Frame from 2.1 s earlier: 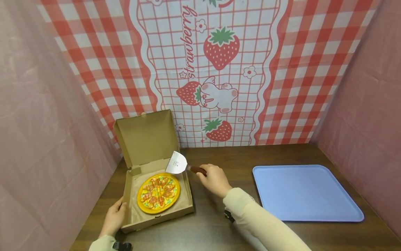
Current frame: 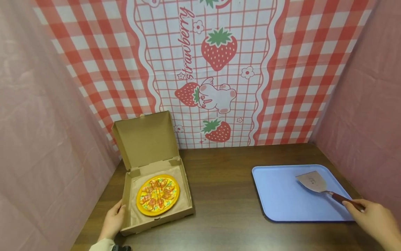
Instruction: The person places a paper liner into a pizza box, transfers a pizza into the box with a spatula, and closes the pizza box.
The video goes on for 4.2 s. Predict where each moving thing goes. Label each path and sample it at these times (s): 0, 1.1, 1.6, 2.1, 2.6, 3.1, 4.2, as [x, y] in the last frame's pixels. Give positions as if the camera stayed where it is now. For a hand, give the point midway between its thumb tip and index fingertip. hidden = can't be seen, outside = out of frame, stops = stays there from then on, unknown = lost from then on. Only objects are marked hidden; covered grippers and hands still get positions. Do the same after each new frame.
metal spatula with wooden handle: [325, 190] hidden [334, 201] stops

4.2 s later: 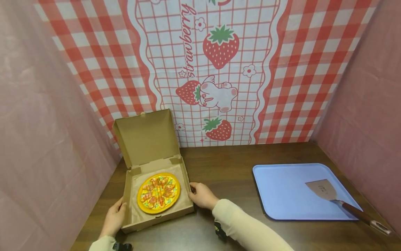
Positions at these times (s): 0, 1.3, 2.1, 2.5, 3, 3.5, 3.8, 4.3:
cardboard pizza box: [154, 172] [164, 173] [174, 171] [180, 171] [186, 171] [193, 170] [197, 170] [203, 171]
left hand: [129, 197] [139, 196] [149, 194] [154, 194] [160, 193] [168, 193] [172, 193] [178, 193]
right hand: [193, 188] [201, 191] [211, 194] [217, 196] [223, 197] [230, 198] [233, 199] [240, 200]

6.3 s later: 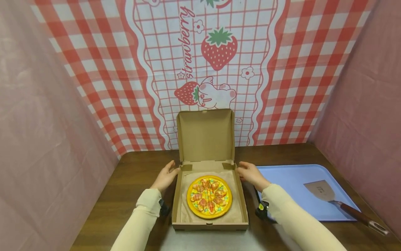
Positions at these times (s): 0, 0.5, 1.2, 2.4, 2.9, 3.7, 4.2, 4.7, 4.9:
cardboard pizza box: [208, 172] [208, 172] [208, 172] [207, 175] [207, 177] [207, 188] stops
left hand: [180, 164] [183, 154] [186, 151] [181, 151] [179, 152] [177, 156] [177, 160] stops
right hand: [242, 165] [239, 153] [235, 153] [241, 148] [242, 147] [242, 156] [243, 161] [243, 158] [243, 157]

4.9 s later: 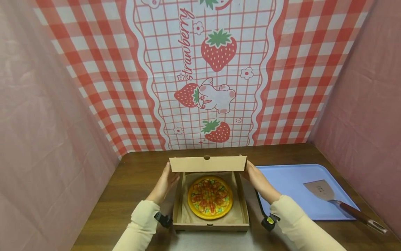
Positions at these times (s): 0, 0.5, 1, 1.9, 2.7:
left hand: [176, 160] [177, 163] [178, 171] [185, 193] unknown
right hand: [245, 157] [248, 159] [248, 168] [244, 192] unknown

